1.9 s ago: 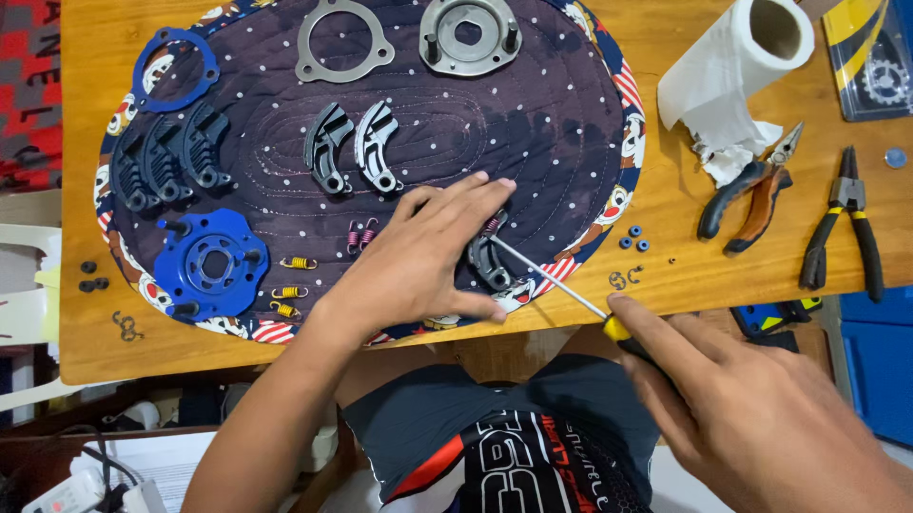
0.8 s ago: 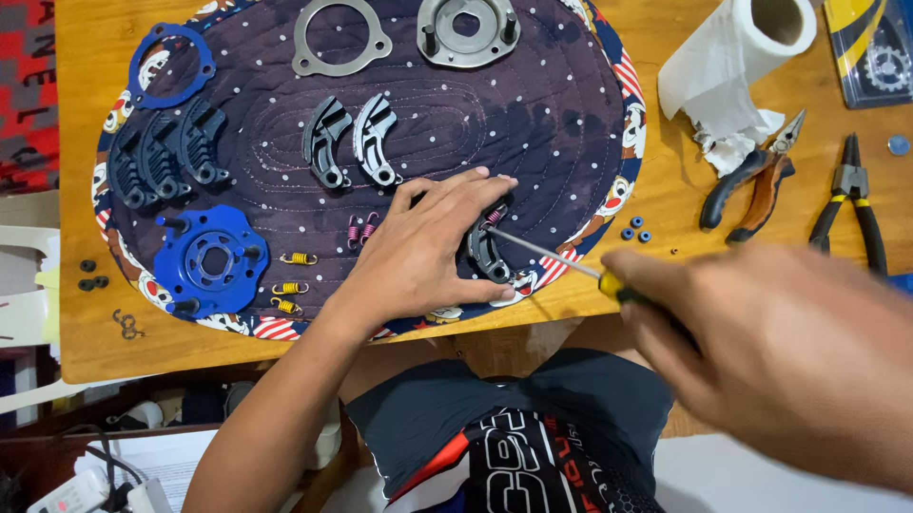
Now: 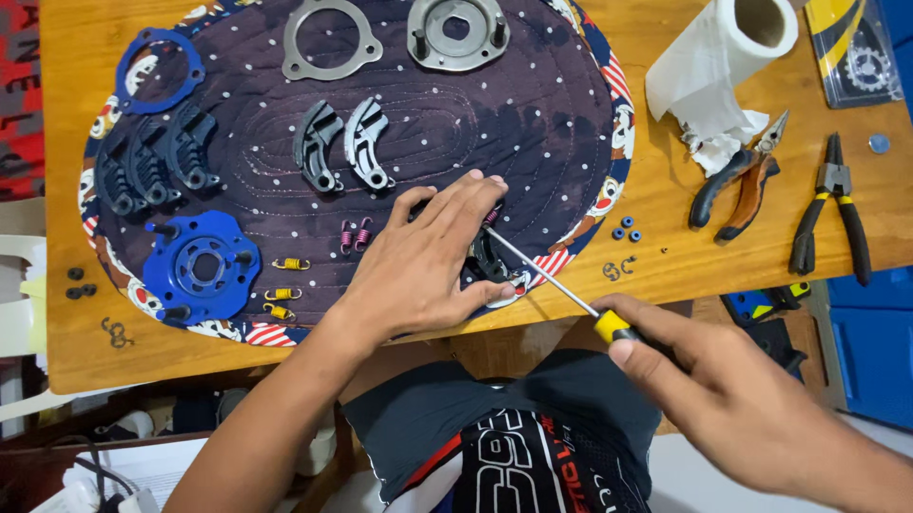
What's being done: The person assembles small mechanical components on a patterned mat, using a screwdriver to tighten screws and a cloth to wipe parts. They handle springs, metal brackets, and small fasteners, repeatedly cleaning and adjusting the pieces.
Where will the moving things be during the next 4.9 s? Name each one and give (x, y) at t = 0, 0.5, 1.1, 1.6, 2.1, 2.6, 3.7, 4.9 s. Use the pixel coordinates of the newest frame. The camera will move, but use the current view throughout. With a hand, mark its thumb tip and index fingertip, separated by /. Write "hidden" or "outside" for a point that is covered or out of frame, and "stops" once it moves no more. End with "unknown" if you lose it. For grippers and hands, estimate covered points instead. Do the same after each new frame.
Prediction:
yellow and black screwdriver: (612, 326) (613, 320) (589, 334) (611, 325) (665, 290) (547, 180) (561, 193) (561, 193)
dark curved clutch shoe: (485, 254) (483, 258) (482, 258) (485, 256) (478, 246) (481, 248) (471, 304) (469, 289)
left hand: (509, 291)/(495, 183) (509, 292)/(494, 184) (510, 291)/(494, 184) (508, 292)/(493, 183) (508, 301)/(479, 167) (514, 282)/(456, 217) (437, 291)/(436, 245) (508, 312)/(477, 280)
right hand: (613, 351)/(602, 302) (627, 341)/(596, 319) (605, 384)/(581, 306) (632, 339)/(590, 303) (664, 326)/(654, 264) (540, 224)/(544, 186) (526, 318)/(510, 271) (597, 268)/(625, 223)

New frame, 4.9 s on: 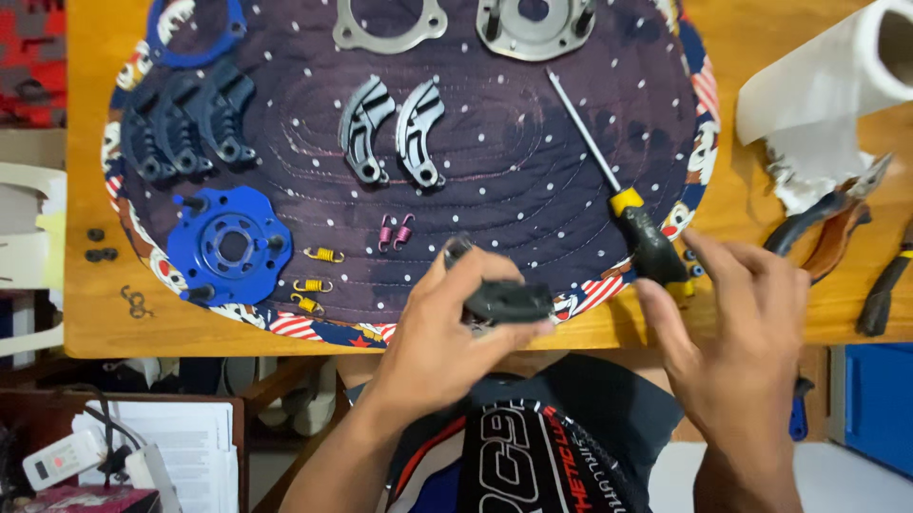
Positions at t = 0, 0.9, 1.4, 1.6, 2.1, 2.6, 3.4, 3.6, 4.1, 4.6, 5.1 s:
yellow and black screwdriver: (625, 202) (781, 392) (692, 366) (658, 361) (646, 368) (699, 361) (648, 369) (652, 363) (539, 142) (553, 113) (547, 123)
dark curved clutch shoe: (502, 298) (514, 283) (517, 286) (513, 282) (504, 270) (502, 273) (499, 273) (466, 255) (501, 222) (493, 191) (499, 202)
orange and black needle-nose pliers: (836, 211) (836, 211) (836, 211) (836, 211) (836, 211) (836, 211) (836, 211) (836, 211) (836, 211) (807, 221) outside
left hand: (543, 329)/(512, 289) (524, 312)/(530, 263) (531, 308)/(533, 264) (536, 309)/(528, 267) (543, 302)/(531, 250) (541, 304)/(534, 252) (531, 293)/(534, 252) (516, 277)/(523, 262) (520, 239)/(534, 240) (512, 209)/(528, 206) (513, 217)/(530, 221)
right hand: (645, 290)/(687, 246) (784, 375)/(811, 327) (764, 409)/(810, 343) (749, 424)/(818, 349) (662, 402)/(773, 313) (761, 394)/(908, 269) (665, 389)/(782, 304) (621, 359)/(763, 275) outside (753, 241)/(807, 232) outside

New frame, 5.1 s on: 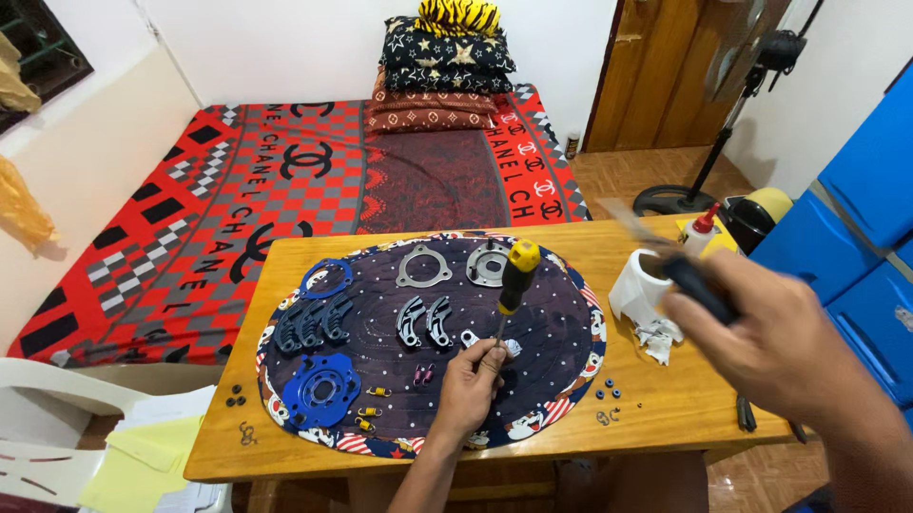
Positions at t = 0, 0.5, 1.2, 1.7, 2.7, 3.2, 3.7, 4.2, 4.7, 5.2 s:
yellow and black screwdriver: (509, 299) (505, 307) (506, 292) (508, 294) (523, 320) (602, 398) (604, 438) (694, 455) (643, 437) (624, 461)
dark curved clutch shoe: (492, 343) (487, 347) (489, 342) (488, 342) (495, 355) (482, 361) (493, 374) (496, 382) (496, 383) (506, 391)
pink spring: hidden hidden hidden hidden hidden (495, 347) (499, 356) (504, 363) (512, 372) (513, 376)
orange and black needle-nose pliers: (673, 261) (656, 231) (657, 181) (669, 193) (738, 315) (708, 336) stops
left hand: (501, 350)/(512, 355) (498, 354)/(508, 360) (498, 346)/(508, 353) (498, 349)/(508, 355) (507, 365)/(516, 371) (505, 376)/(509, 359) (492, 392)/(516, 372) (482, 411)/(482, 403) (495, 418)/(486, 371) (526, 428)/(492, 366)
right hand: (683, 306)/(705, 299) (620, 270)/(617, 238) (646, 231)/(653, 206) (633, 233)/(628, 221) (720, 336)/(747, 343) (685, 358)/(722, 352) (599, 465)/(593, 422) (697, 490)/(689, 466) (654, 478)/(651, 436) (655, 512)/(636, 451)

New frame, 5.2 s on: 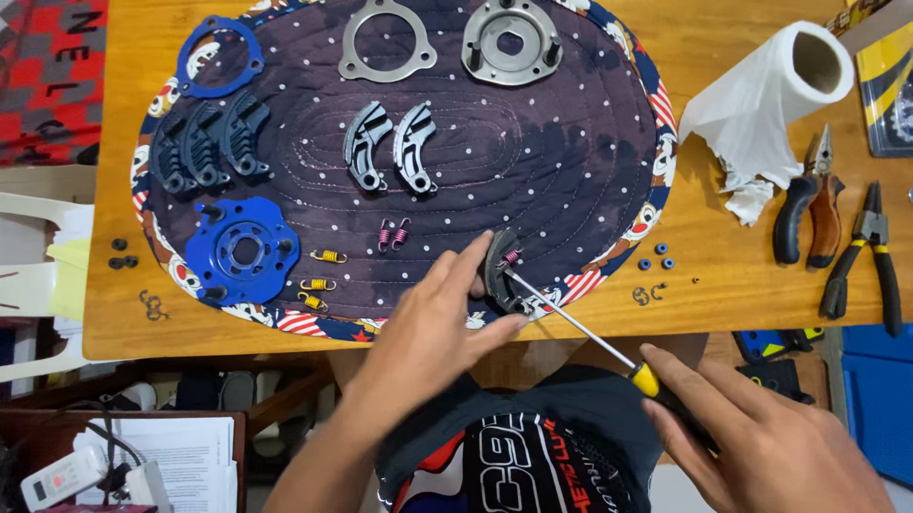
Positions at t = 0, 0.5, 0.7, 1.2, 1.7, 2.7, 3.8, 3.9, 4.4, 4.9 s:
yellow and black screwdriver: (645, 379) (645, 363) (633, 340) (640, 366) (629, 376) (630, 359) (580, 194) stops
pink spring: (511, 258) (513, 255) (513, 255) (513, 255) (513, 255) (516, 251) (535, 234) (536, 209) (424, 288) (553, 312)
left hand: (519, 326)/(482, 232) (518, 333)/(515, 221) (518, 335)/(512, 221) (515, 331)/(511, 226) (519, 336)/(516, 227) (517, 336)/(509, 223) (504, 330)/(485, 234) (496, 333)/(476, 239) (408, 280)/(422, 274) (534, 301)/(540, 311)
right hand: (661, 423)/(659, 350) (659, 408)/(651, 328) (669, 397)/(667, 333) (652, 394)/(645, 354) (655, 416)/(644, 347) (655, 359)/(618, 358) (537, 243)/(549, 229) (539, 226)/(548, 215) (441, 294)/(439, 290) (654, 321)/(642, 336)

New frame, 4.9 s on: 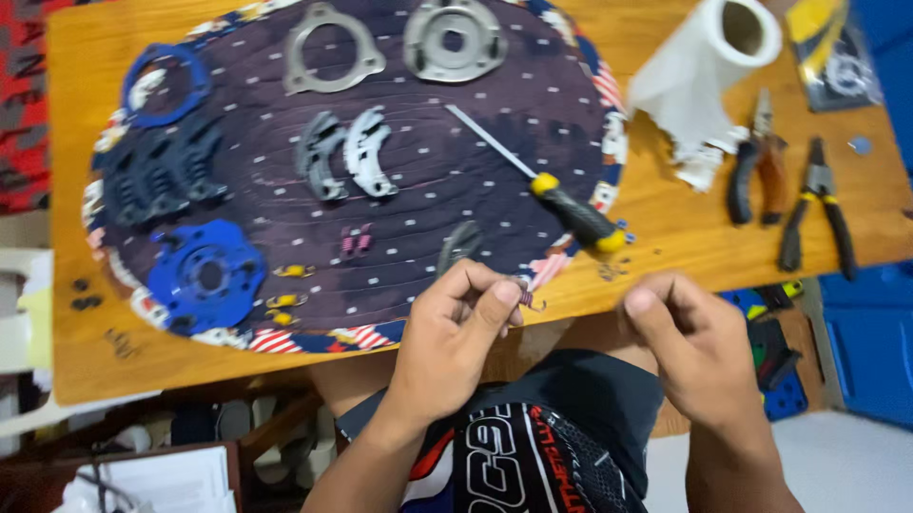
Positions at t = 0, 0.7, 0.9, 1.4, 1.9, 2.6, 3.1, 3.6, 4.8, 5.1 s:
pink spring: (526, 296) (599, 290) (596, 266) (618, 281) (644, 299) hidden hidden (639, 371) (630, 309) (635, 318)
crumpled white tissue: (699, 167) (699, 167) (719, 173) (666, 263) (726, 267) (675, 312) (668, 318) (641, 329) (666, 289) (685, 307)
left hand: (509, 288)/(518, 298) (593, 293)/(592, 293) (588, 259)/(590, 269) (640, 267)/(631, 277) (632, 299)/(622, 292) (647, 344)/(679, 325) (636, 321)/(634, 321) (626, 361)/(644, 370) (632, 329)/(635, 295) (629, 332)/(630, 312)
right hand: (631, 300)/(622, 316) (708, 224)/(714, 220) (728, 177)/(751, 162) (667, 283)/(669, 256) (732, 278)/(706, 264) (666, 325)/(661, 307) (667, 333)/(671, 293) (659, 332)/(614, 335) (686, 308)/(659, 288) (676, 323)/(676, 286)

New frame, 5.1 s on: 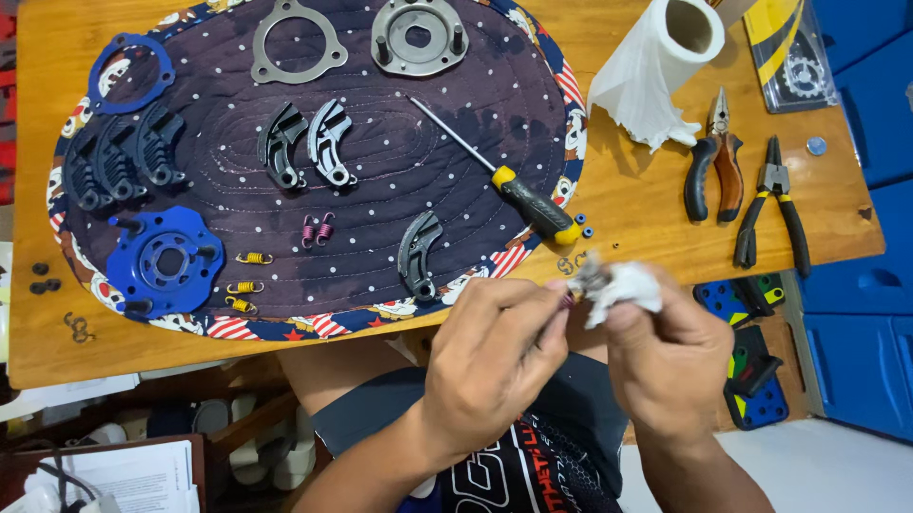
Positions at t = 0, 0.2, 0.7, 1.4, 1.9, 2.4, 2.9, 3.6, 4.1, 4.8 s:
yellow and black screwdriver: (504, 177) (504, 177) (504, 177) (504, 177) (504, 177) (504, 177) (510, 178) (544, 197) (524, 189) (524, 189)
dark curved clutch shoe: (417, 254) (417, 254) (417, 254) (417, 254) (427, 225) (430, 240) (386, 217) (395, 231) (403, 223) (423, 226)
pink spring: (566, 298) (516, 284) (409, 256) (296, 226) stops
orange and black needle-nose pliers: (716, 150) (716, 150) (716, 150) (716, 150) (716, 150) (716, 150) (716, 150) (716, 150) (716, 150) (669, 229)
crumpled white tissue: (618, 288) (593, 293) (672, 151) (636, 157) stops
left hand: (560, 312)/(554, 290) (555, 327)/(557, 298) (324, 258)/(305, 268) (428, 267)/(376, 235) (423, 255)/(405, 208) (419, 274)/(405, 219) (346, 217)/(399, 220) (350, 222)/(403, 225) (374, 217)/(425, 204) (382, 215)/(425, 205)
right hand: (612, 304)/(614, 269) (583, 304)/(585, 286) (679, 167)/(693, 147) (531, 222)/(531, 208) (444, 241)/(425, 193) (462, 237)/(435, 210) (489, 214)/(488, 190) (529, 218)/(537, 178) (604, 172)/(623, 161) (646, 266)/(651, 261)

